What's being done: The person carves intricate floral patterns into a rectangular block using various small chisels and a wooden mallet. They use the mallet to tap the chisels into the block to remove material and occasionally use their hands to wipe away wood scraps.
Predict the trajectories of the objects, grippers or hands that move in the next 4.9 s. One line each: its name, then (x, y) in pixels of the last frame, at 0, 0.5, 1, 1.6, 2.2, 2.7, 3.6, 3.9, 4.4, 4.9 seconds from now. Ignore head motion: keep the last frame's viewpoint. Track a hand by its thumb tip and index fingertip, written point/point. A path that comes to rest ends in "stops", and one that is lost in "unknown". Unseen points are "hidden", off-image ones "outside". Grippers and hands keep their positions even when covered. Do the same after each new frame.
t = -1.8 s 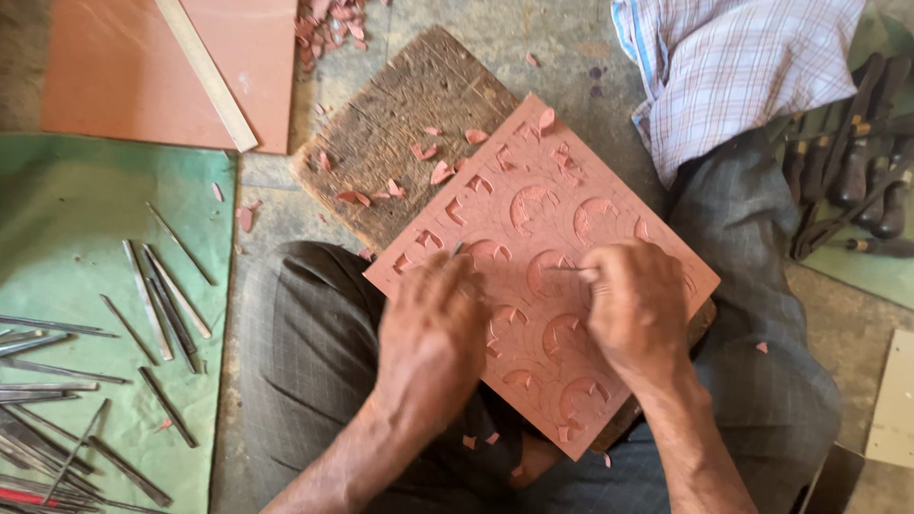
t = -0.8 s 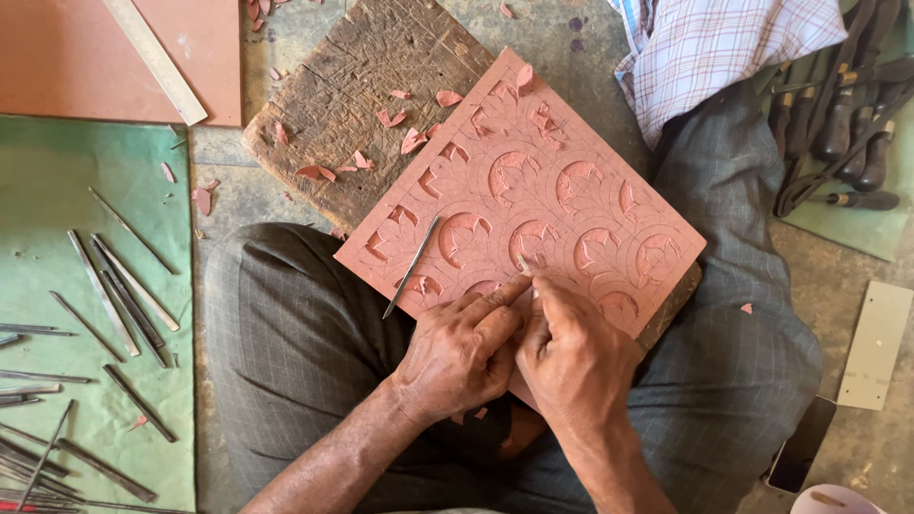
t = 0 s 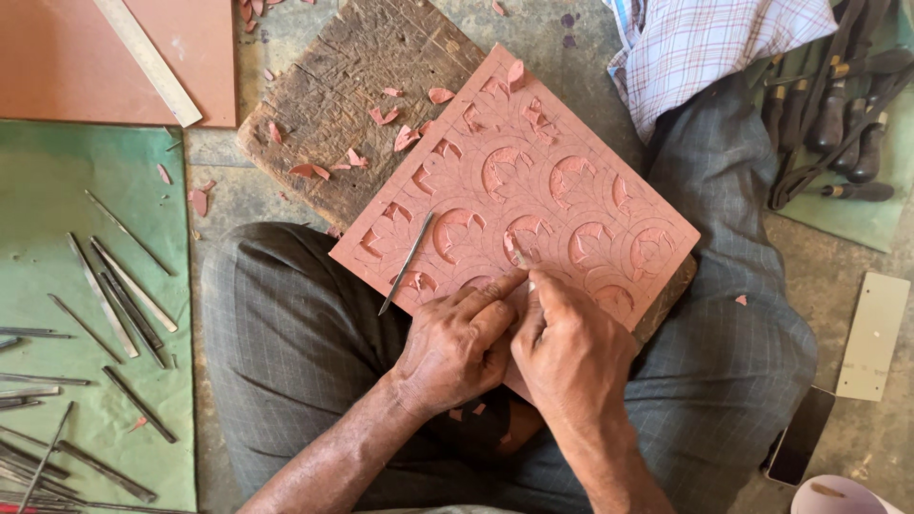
left hand: (492, 335)/(505, 318) (493, 331)/(505, 310) (505, 311)/(503, 285) (500, 326)/(506, 308) (503, 319)/(507, 297) (505, 329)/(513, 293) (504, 334)/(517, 292) (508, 333)/(518, 291) (504, 332)/(515, 283) (510, 333)/(518, 283)
right hand: (537, 290)/(539, 270) (530, 273)/(529, 253) (553, 295)/(551, 269) (543, 298)/(533, 271) (534, 284)/(535, 258) (539, 300)/(532, 270) (534, 297)/(529, 270) (530, 291)/(530, 271) (526, 279)/(523, 258) (531, 287)/(529, 261)

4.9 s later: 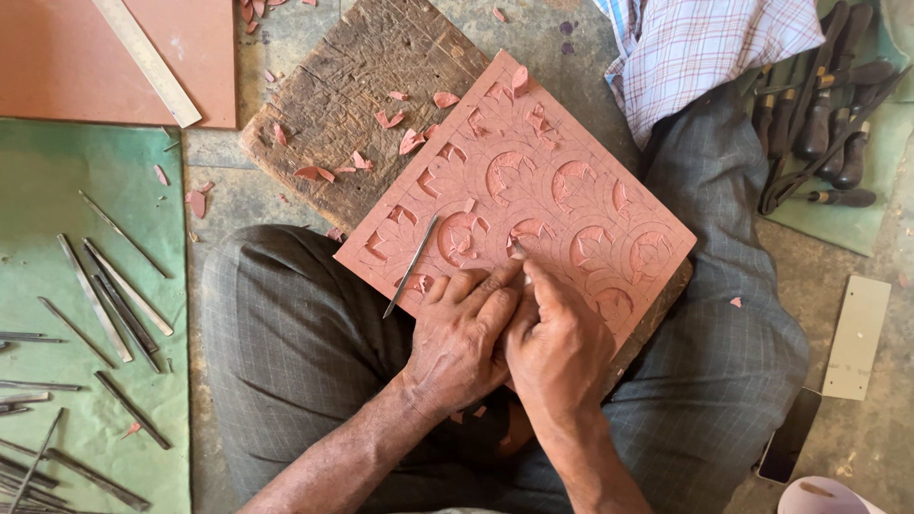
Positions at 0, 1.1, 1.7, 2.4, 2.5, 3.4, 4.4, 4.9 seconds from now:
thin flat-tipped steel chisel: (520, 254) (556, 234) (550, 231) (560, 232) (556, 233) (540, 232) (537, 233) (559, 257)
left hand: (515, 330)/(523, 281) (532, 336)/(541, 314) (552, 327)/(555, 292) (550, 328)/(554, 299) (550, 328)/(553, 295) (548, 318)/(546, 300) (551, 315)/(546, 298) (548, 311)/(539, 274)
right hand: (535, 285)/(532, 260) (569, 242)/(560, 235) (572, 237)/(553, 225) (584, 237)/(568, 228) (579, 236)/(566, 228) (554, 236)/(539, 227) (556, 243)/(546, 232) (581, 268)/(574, 254)

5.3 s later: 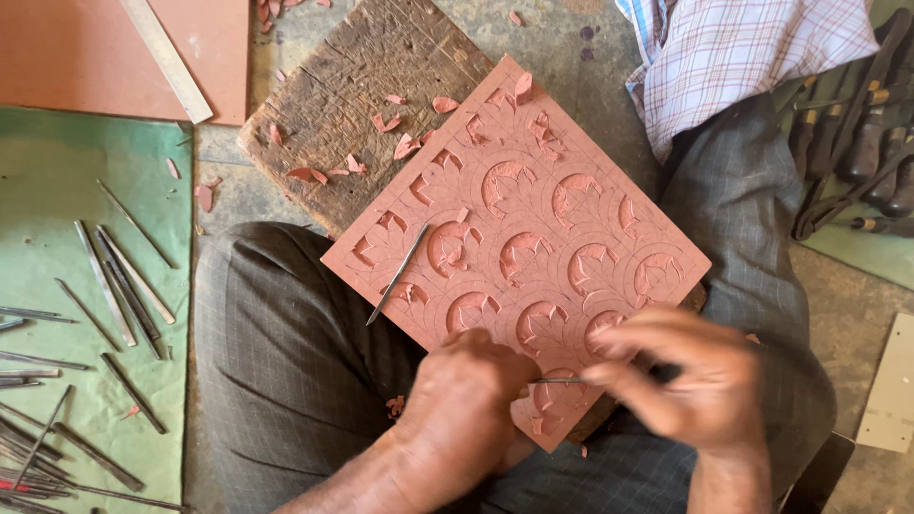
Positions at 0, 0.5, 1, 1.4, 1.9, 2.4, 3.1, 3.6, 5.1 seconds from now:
thin flat-tipped steel chisel: (557, 380) (429, 259) (456, 259) (461, 264) (464, 231) (484, 201) (451, 223) (454, 236) (463, 233)
left hand: (508, 394)/(532, 365) (457, 256)/(448, 252) (471, 252)/(463, 251) (470, 256)/(467, 263) (477, 219)/(467, 224) (500, 198)/(492, 203) (469, 217)/(453, 216) (469, 230)/(451, 230) (481, 230)/(467, 233)
right hand: (603, 372)/(608, 349) (585, 294)/(601, 280) (580, 285)/(591, 280) (580, 277)/(596, 279) stops

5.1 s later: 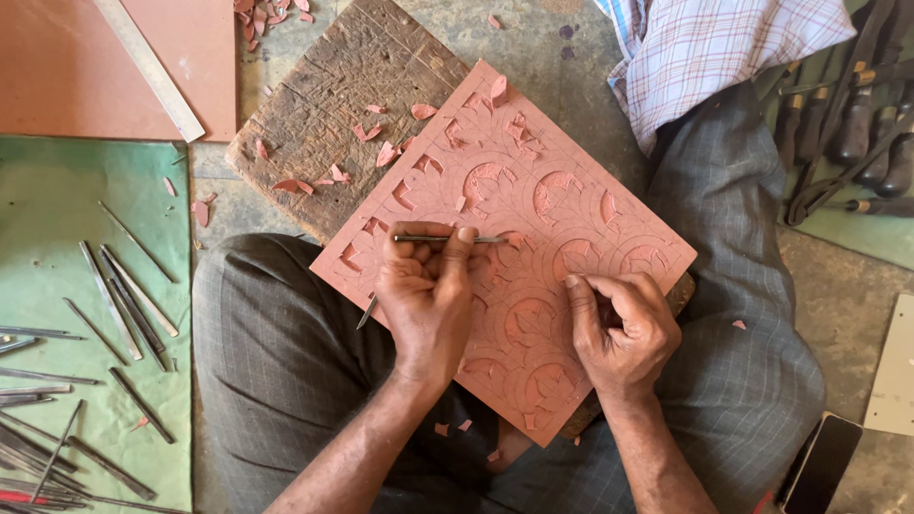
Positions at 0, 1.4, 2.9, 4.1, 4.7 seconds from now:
thin flat-tipped steel chisel: (450, 238) (446, 248) (481, 293) hidden (529, 255)
left hand: (467, 235)/(454, 238) (468, 238)/(454, 242) (494, 299)/(484, 290) (504, 359)/(494, 336) (516, 338)/(532, 290)
right hand: (571, 274)/(584, 276) (573, 272)/(585, 276) (573, 275)/(589, 281) (560, 369)/(520, 315) (579, 278)/(547, 251)

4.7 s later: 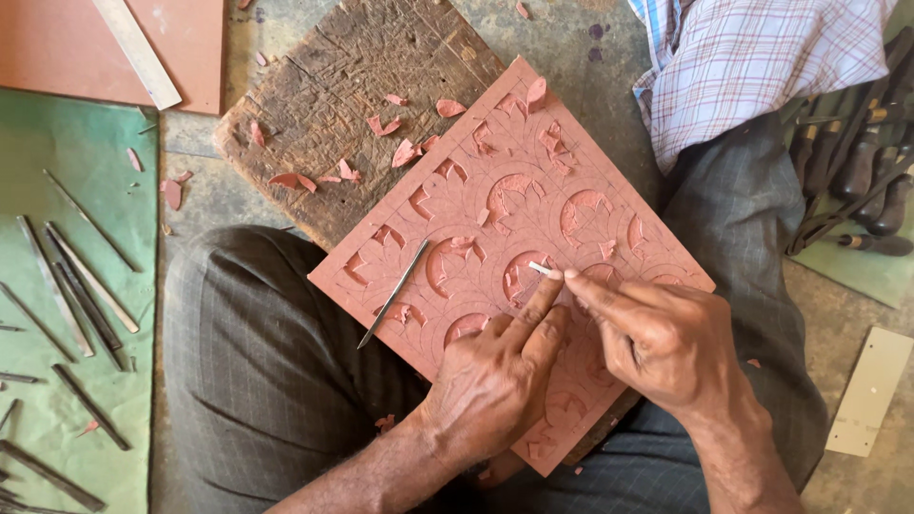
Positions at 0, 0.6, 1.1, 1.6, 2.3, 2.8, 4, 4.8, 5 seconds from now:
thin flat-tipped steel chisel: (554, 274) (547, 270) (552, 270) (547, 269) (557, 267) (541, 267) (576, 329) (532, 326) (518, 325)
slightly curved steel chisel: (393, 294) (393, 294) (393, 294) (393, 294) (393, 294) (393, 294) (432, 330) (427, 348) (427, 348)
left hand: (533, 361)/(555, 312) (533, 350)/(543, 310) (535, 356)/(548, 325) (541, 349)/(546, 314) (534, 352)/(533, 345) (540, 352)/(540, 333) (415, 334)/(407, 322) (535, 492)/(555, 461) (511, 365)/(500, 350)
right hand: (605, 303)/(576, 273) (564, 292)/(556, 267) (581, 293)/(572, 271) (562, 289)/(556, 267) (587, 282)/(573, 262) (562, 288)/(553, 266) (585, 340)/(596, 339) (709, 427)/(748, 407) (749, 352)/(785, 335)

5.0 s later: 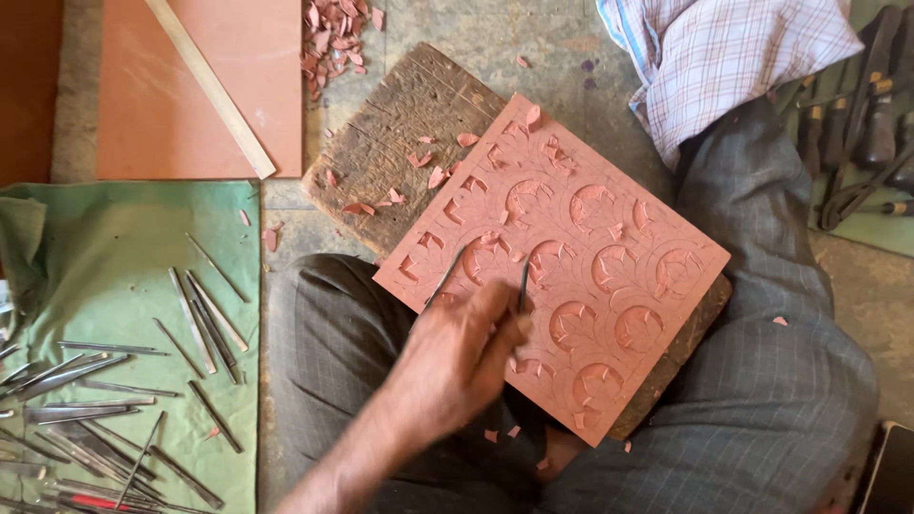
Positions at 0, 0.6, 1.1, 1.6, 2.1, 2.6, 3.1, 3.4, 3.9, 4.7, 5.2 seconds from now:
thin flat-tipped steel chisel: (523, 290) (483, 193) (536, 203) (538, 207) (532, 206) (537, 207) stops
pale wooden mallet: hidden hidden (905, 408) (693, 112) (616, 124) (628, 141) (640, 137) (642, 137) (656, 147) (680, 165) (672, 158)
left hand: (521, 323)/(511, 312) (497, 200)/(485, 190) (548, 217)/(531, 196) (544, 221)/(527, 206) (540, 221)/(526, 209) (545, 221)/(533, 207) (553, 222)/(549, 206) (556, 224)/(548, 212) (555, 229)/(546, 216) (536, 246)/(521, 245) (551, 220)/(540, 203)
right hand: (765, 315)/(801, 296) (779, 276)/(800, 258) (783, 294)/(809, 268) (681, 198)/(732, 91) (663, 207)/(674, 92) (675, 221)/(685, 106) (661, 228)/(702, 119) (666, 229)/(708, 121) (674, 243)/(720, 138) (694, 264)/(748, 166) (680, 255)/(736, 156)

